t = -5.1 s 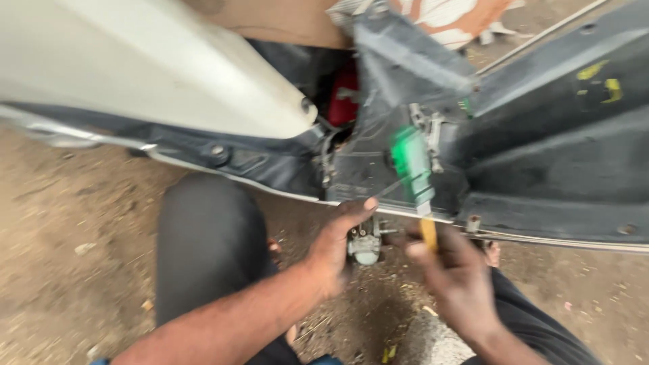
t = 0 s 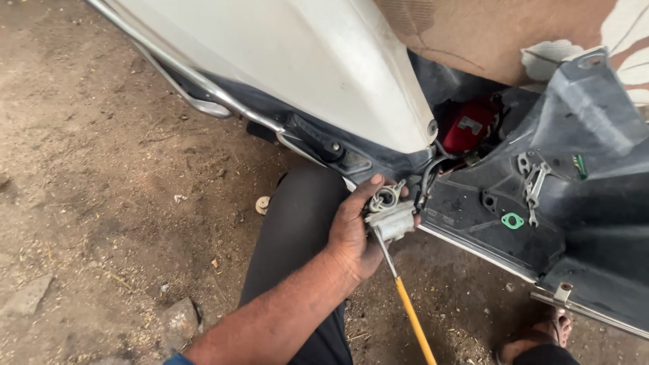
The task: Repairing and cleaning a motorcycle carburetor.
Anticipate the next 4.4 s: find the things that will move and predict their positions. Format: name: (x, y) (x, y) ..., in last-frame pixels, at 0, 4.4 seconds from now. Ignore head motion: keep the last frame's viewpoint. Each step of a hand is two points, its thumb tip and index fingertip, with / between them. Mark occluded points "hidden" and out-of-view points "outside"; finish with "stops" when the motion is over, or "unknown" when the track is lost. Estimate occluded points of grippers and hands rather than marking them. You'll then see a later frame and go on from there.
grey metal carburetor: (389, 213) (400, 222)
left hand: (380, 176)/(389, 183) (385, 193)/(412, 202)

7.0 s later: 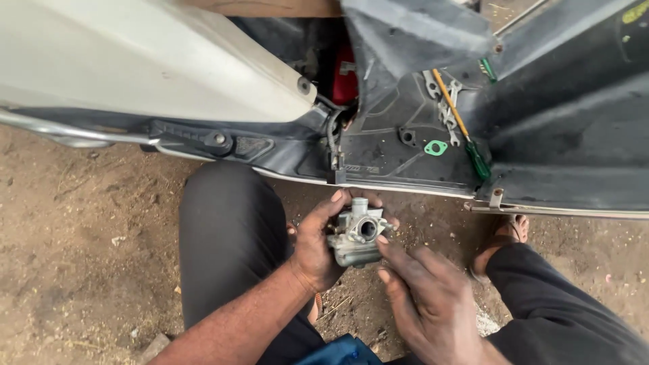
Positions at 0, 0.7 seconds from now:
right hand: (386, 276)/(384, 241) (394, 257)/(394, 245)

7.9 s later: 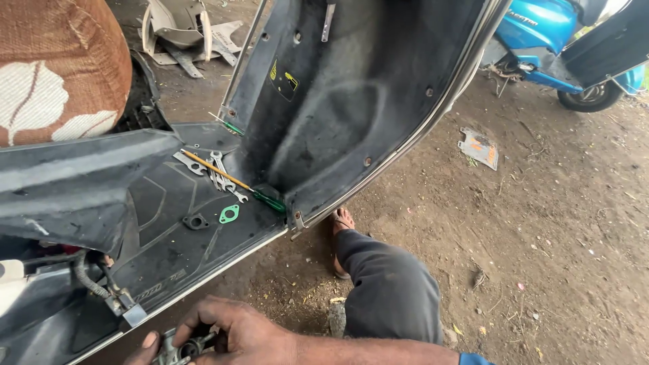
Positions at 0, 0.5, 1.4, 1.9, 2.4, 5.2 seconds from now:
grey metal carburetor: (180, 352) (182, 347) (206, 327) (183, 337) (183, 330) (179, 317)
small green-handled screwdriver: (229, 126) (229, 126) (229, 126) (229, 126) (229, 126) (377, 162)
right hand: outside/(188, 346) (194, 361)/(190, 342) (219, 330)/(212, 301) (203, 347)/(186, 334) (202, 361)/(175, 348) (355, 184)/(349, 168)

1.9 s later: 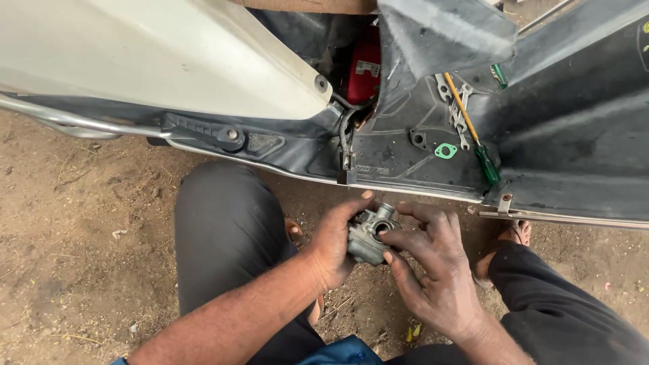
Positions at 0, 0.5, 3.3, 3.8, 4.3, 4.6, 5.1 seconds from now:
grey metal carburetor: (372, 235) (376, 229) (377, 217) (377, 221) (376, 228) stops
small green-handled screwdriver: (498, 74) (498, 74) outside (476, 245) (445, 262) (439, 265) (418, 268)
left hand: (364, 193)/(380, 212) (365, 195)/(375, 210) (356, 171)/(388, 186) (348, 175)/(384, 192) (350, 179)/(387, 200) (349, 182)/(383, 203) (347, 184)/(383, 203)
right hand: (387, 257)/(384, 237) (378, 265)/(369, 239) (608, 228)/(615, 206) (472, 254)/(494, 227) (418, 267)/(461, 254) (409, 270)/(451, 255) (378, 266)/(417, 261)

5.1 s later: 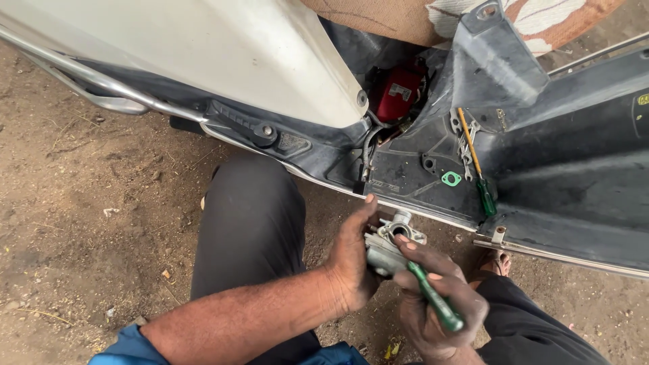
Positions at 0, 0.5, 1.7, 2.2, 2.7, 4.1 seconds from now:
grey metal carburetor: (392, 244) (394, 247) (393, 248) (395, 254) stops
small green-handled screwdriver: (428, 288) (439, 297) (436, 300) (495, 321) (475, 345) (440, 303)
left hand: (371, 197)/(399, 222) (366, 191)/(396, 226) (359, 191)/(398, 225) (358, 192)/(413, 229) (372, 201)/(413, 234) (374, 205)/(409, 239)
right hand: (397, 278)/(437, 279) (415, 291)/(455, 285) (413, 287)/(449, 287) (526, 325)/(486, 294) (482, 340)/(479, 315) (409, 285)/(450, 293)

